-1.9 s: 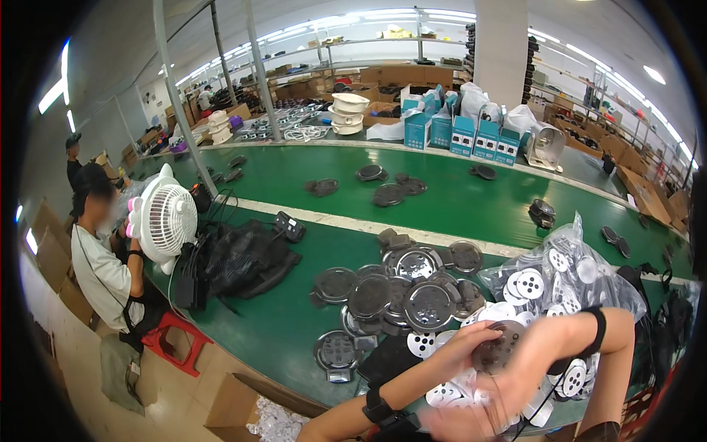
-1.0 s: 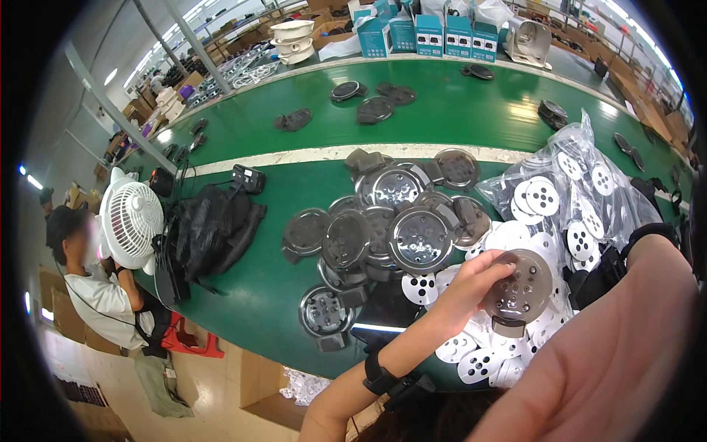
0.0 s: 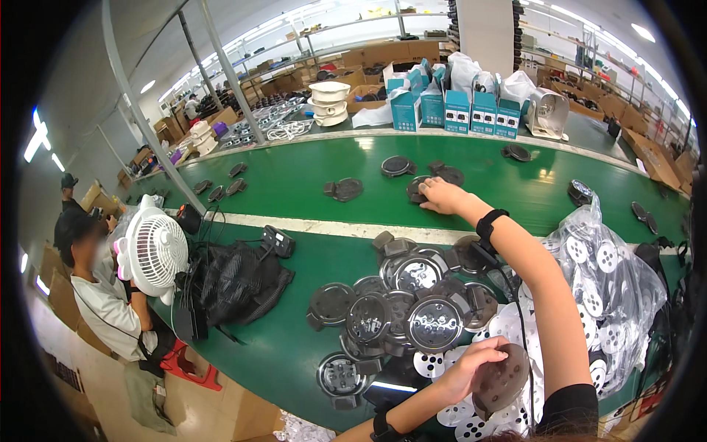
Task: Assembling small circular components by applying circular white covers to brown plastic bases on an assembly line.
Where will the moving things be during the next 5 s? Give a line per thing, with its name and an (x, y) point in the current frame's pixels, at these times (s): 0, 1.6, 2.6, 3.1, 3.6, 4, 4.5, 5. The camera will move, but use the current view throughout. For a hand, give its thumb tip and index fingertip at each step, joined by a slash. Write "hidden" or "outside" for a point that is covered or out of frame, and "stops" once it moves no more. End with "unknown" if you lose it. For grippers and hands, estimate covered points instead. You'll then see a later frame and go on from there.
brown translucent plastic base: (500, 378) (507, 340) (444, 286) (476, 310) (472, 316) (504, 335) (514, 383) (512, 372)
brown translucent plastic base: (421, 190) hidden (472, 332) stops
black round rubber pad: hidden hidden (590, 295) (602, 287) (615, 283) (601, 310) (531, 352) (534, 350)
left hand: (499, 356)/(515, 351) (500, 345)/(498, 312) (427, 300)/(421, 266) (455, 312)/(458, 291) (450, 316)/(457, 298) (481, 332)/(493, 321) (511, 367)/(512, 367) (518, 372)/(516, 370)
right hand: (423, 208)/(421, 190) (568, 327)/(577, 307) (597, 287)/(598, 281) (601, 286)/(606, 272) (625, 282)/(628, 274) (619, 307)/(618, 291) (535, 381)/(542, 375) (531, 380)/(543, 364)

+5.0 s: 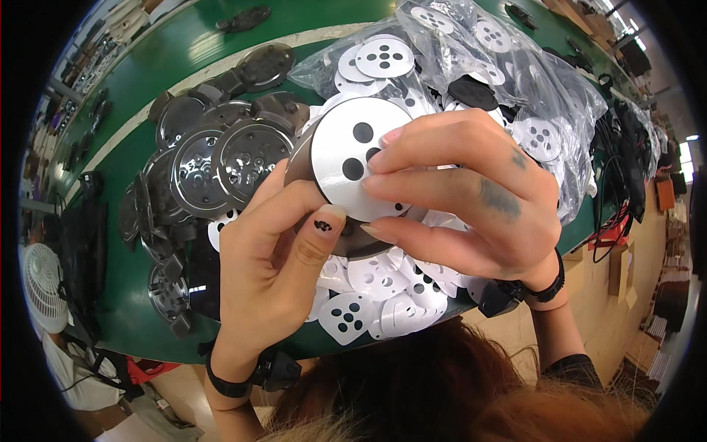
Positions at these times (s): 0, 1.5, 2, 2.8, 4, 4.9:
brown translucent plastic base: (331, 215) (311, 180) (259, 162) (207, 139) (414, 237) (387, 215)
black round rubber pad: (365, 158) (361, 159) (335, 165) (288, 124) (380, 176) (464, 111)
white round perforated backing sheet: (365, 158) (361, 159) (397, 122) (377, 112) hidden hidden
left hand: (342, 213)/(346, 210) (346, 222)/(343, 215) (288, 230)/(285, 218) (236, 184)/(237, 178) (347, 229)/(375, 256) (324, 213)/(347, 189)
right hand: (391, 224)/(393, 184) (398, 212)/(391, 205) (460, 126)/(463, 104) (421, 157)/(394, 101) (399, 236)/(394, 112) (513, 138)/(491, 44)

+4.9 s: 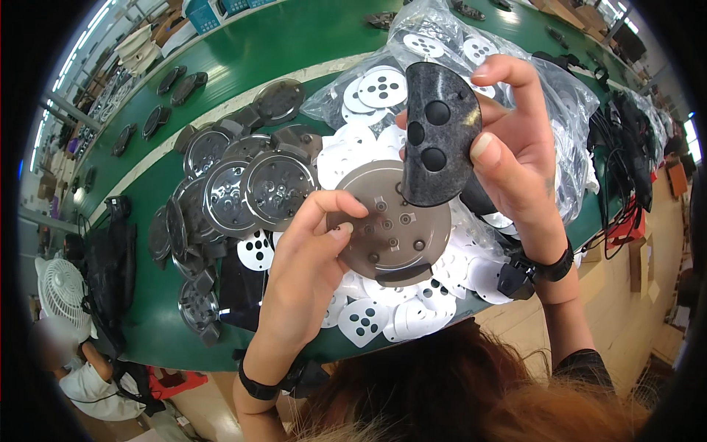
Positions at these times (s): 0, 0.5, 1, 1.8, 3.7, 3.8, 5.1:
brown translucent plastic base: (390, 223) (388, 221) (389, 221) (380, 217) (406, 245) (406, 244) (385, 217)
black round rubber pad: (439, 133) (452, 128) (466, 114) (434, 115) (392, 209) (392, 208) (390, 200)
left hand: (338, 224)/(356, 204) (343, 225)/(362, 206) (344, 227)/(361, 206) (335, 224)/(355, 194) (311, 216)/(355, 187) (312, 215)/(356, 186) (292, 190)/(336, 170)
right hand: (476, 149)/(459, 71) (517, 133)/(451, 73) (528, 184)/(443, 45) (481, 117)/(439, 63) (442, 221)/(433, 132) (442, 221)/(432, 133) (417, 240)/(385, 159)

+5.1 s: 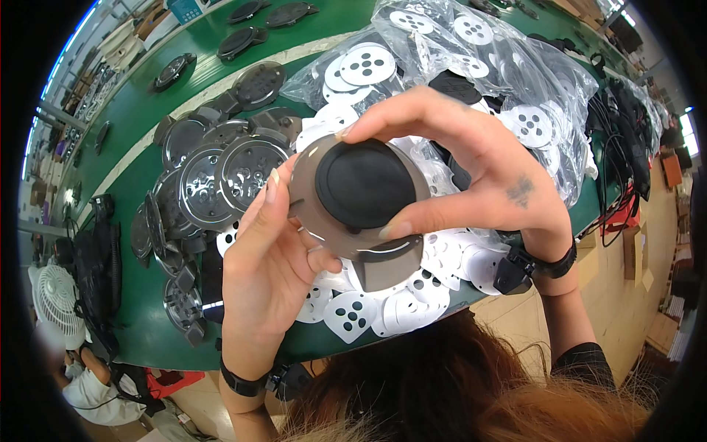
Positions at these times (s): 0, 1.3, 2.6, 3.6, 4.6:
brown translucent plastic base: (359, 204) outside outside stops
brown translucent plastic base: (254, 173) (254, 173) (236, 156) (278, 276) (215, 293)
black round rubber pad: (365, 183) outside outside stops
brown translucent plastic base: hidden (153, 42) (153, 42) (153, 42) (240, 18)
left hand: (262, 178)/(311, 154) (252, 175)/(288, 142) (235, 160)/(221, 145) (250, 190)/(278, 209) (223, 189)/(244, 221)
right hand: (401, 228)/(361, 137) outside/(370, 12) (459, 127)/(470, 111) (276, 10)/(283, 14) (242, 16)/(257, 15)

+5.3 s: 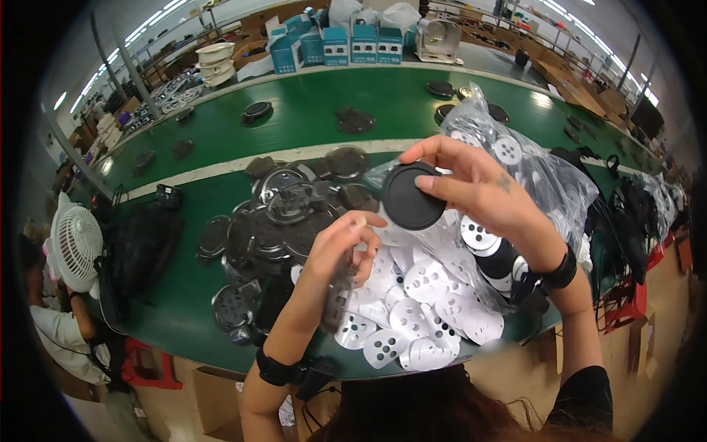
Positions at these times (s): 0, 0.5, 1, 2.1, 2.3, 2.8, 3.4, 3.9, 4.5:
brown translucent plastic base: (335, 301) (351, 352) (386, 333) (406, 330) (407, 326) (411, 327) (399, 350) (395, 350) (333, 321)
black round rubber pad: (414, 196) (420, 244) (410, 249) (410, 263) (404, 263) (406, 264) (407, 265) (412, 261) (388, 228)
white round perforated backing sheet: hidden (420, 244) (410, 249) (410, 262) (405, 262) (407, 261) (408, 264) (435, 245) (430, 225)
left hand: (352, 220)/(379, 220) (392, 271)/(419, 269) (403, 287)/(408, 258) (415, 305)/(420, 273) (417, 302)/(418, 274) (419, 302)/(420, 278) (408, 297)/(416, 283) (394, 284)/(405, 287) (345, 240)/(349, 272)
right hand: (423, 182)/(405, 160) (444, 272)/(448, 265) (434, 286)/(429, 268) (431, 287)/(429, 270) (429, 294)/(423, 276) (437, 289)/(437, 273) (435, 296)/(435, 280) (458, 249)/(458, 236) (446, 236)/(447, 214)

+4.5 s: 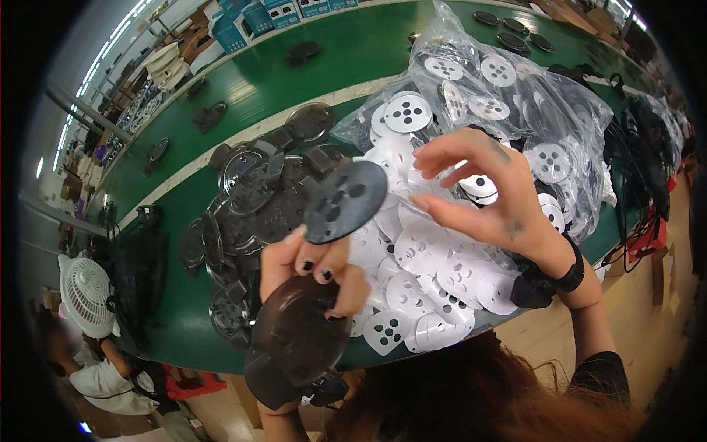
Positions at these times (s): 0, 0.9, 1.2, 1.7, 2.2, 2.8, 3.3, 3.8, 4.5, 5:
brown translucent plastic base: (300, 329) (338, 334) (340, 340) (346, 351) (326, 316) (355, 225) (371, 206) (388, 217) (372, 231) (364, 234)
black round rubber pad: (345, 201) (400, 216) (391, 208) (399, 190) (411, 189) (443, 173) (454, 172) (445, 188) (440, 201) (419, 231)
left hand: (294, 229)/(304, 270) (381, 251)/(374, 287) (385, 255)/(376, 298) (380, 241)/(391, 308) (301, 208)/(333, 268) (290, 198)/(337, 198) (327, 218)/(340, 182) (367, 248)/(383, 193) (275, 223)/(382, 187) (264, 241)/(363, 182)
right hand: (429, 193)/(424, 164) (416, 234)/(426, 178) (414, 253)/(399, 159) (419, 218)/(395, 156) (432, 165)/(403, 168) (452, 146)/(436, 157) (471, 141)/(462, 152) (464, 155)/(454, 167) (455, 174)/(453, 178) (426, 208)/(436, 214)

